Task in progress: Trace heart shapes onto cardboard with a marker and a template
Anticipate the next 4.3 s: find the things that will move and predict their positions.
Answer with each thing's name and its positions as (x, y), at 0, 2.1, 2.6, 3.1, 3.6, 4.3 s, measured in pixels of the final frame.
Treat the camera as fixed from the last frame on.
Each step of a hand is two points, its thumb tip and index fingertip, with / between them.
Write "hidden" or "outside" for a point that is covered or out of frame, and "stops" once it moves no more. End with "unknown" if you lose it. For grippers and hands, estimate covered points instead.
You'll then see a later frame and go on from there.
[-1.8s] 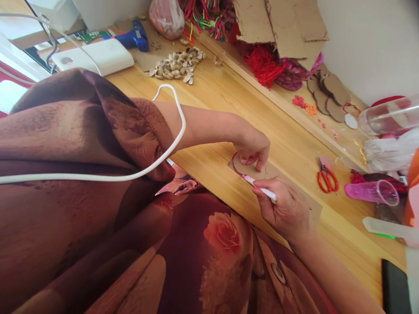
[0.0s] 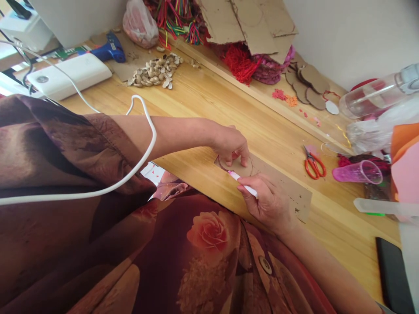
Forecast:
white marker with pink tip: (243, 183) (355, 175) (252, 176) (245, 178) (254, 181) (246, 178)
right hand: (240, 187)/(236, 184) (354, 174)/(357, 171) (248, 176)/(248, 174) (239, 178)/(235, 177) (251, 181)/(249, 178) (244, 178)/(242, 176)

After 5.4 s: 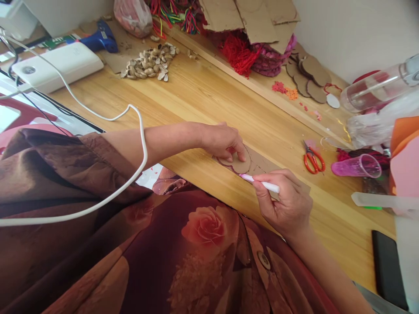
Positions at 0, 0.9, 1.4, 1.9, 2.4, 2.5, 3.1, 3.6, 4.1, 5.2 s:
white marker with pink tip: (259, 182) (332, 189) (338, 196) (334, 198) (330, 200) (327, 202) (331, 199) (321, 190) (318, 186) (288, 188)
long cardboard strip: (259, 169) (259, 169) (259, 169) (259, 169) (271, 181) (267, 181) (259, 170) (259, 170) (259, 170) (256, 163)
cardboard heart template: (237, 162) (238, 159) (240, 154) (266, 179) (264, 178) (261, 176) (259, 172) (259, 172) (260, 173) (249, 170)
left hand: (230, 160)/(242, 161) (228, 170)/(239, 161) (233, 163)/(253, 141) (253, 187)/(284, 163) (253, 186)/(280, 167) (250, 184)/(276, 165) (244, 203)/(249, 207) (236, 183)/(247, 182) (249, 181)/(269, 162) (258, 184)/(240, 141)
right hand: (256, 181)/(255, 180) (355, 183)/(337, 188) (372, 196)/(342, 196) (357, 198)/(339, 198) (355, 201)/(333, 199) (351, 201)/(331, 201) (352, 203)/(339, 199) (295, 198)/(307, 191) (291, 195)/(304, 187) (274, 199)/(276, 195)

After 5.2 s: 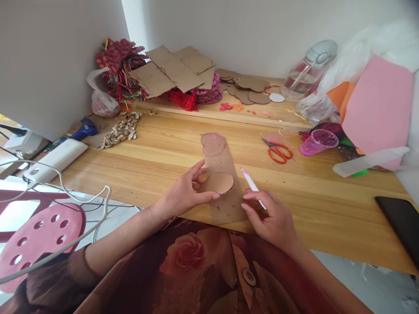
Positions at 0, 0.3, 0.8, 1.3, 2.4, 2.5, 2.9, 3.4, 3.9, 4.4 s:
white marker with pink tip: (253, 188) (234, 190) (231, 161) (240, 164) (246, 165) (245, 166) (243, 167) (242, 169) stops
long cardboard strip: (221, 174) (215, 174) (215, 166) (211, 174) stops
cardboard heart template: (217, 183) (207, 174) (213, 203) (171, 158) (215, 173) (215, 174) (211, 175) stops
left hand: (219, 194)/(203, 161) (209, 182)/(196, 154) (210, 214)/(213, 179) (173, 169)/(163, 145) (219, 185)/(210, 158) (220, 187)/(210, 159) (178, 176)/(178, 165) (190, 200)/(183, 165) (172, 182)/(174, 169) (194, 190)/(200, 178)
right hand: (247, 203)/(245, 198) (232, 207)/(228, 204) (236, 181)/(225, 175) (234, 186)/(230, 177) (241, 181)/(237, 175) (241, 181)/(237, 176) (239, 183)/(235, 178) (237, 185)/(235, 179) stops

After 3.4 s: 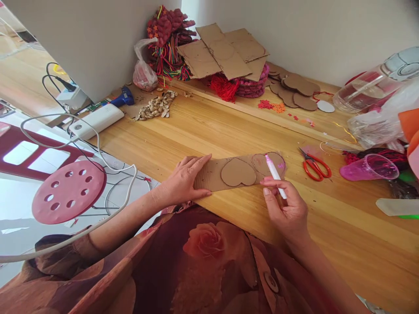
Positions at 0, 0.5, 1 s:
left hand: (211, 192)/(212, 156) (200, 170)/(204, 157) (218, 183)/(228, 173)

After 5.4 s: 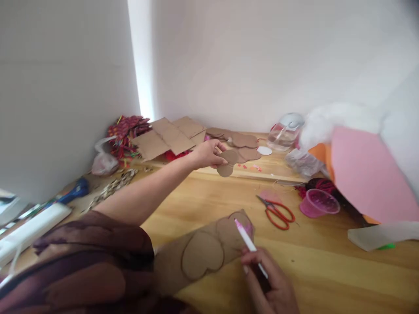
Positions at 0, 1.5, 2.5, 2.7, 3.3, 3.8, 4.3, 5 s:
white marker with pink tip: (251, 247) (246, 246) (245, 249) (245, 249) (244, 250) (244, 249) (245, 249) (260, 255)
smaller cardboard heart template: (227, 162) (153, 276) (155, 276) (156, 275) (154, 278) (152, 280) (148, 284) (169, 258)
left hand: (223, 162)/(224, 152) (146, 296)/(151, 283) (164, 294)/(153, 255) (165, 292)/(153, 254) (132, 288)/(132, 259) (145, 295)/(142, 263) (127, 285)/(135, 276) (178, 276)/(176, 228)
right hand: (246, 268)/(243, 267) (240, 267)/(241, 262) (239, 268)/(240, 262) (239, 268)/(240, 263) (238, 270)/(240, 263) (239, 268)/(240, 264) (239, 269)/(240, 263) (251, 273)/(254, 269)

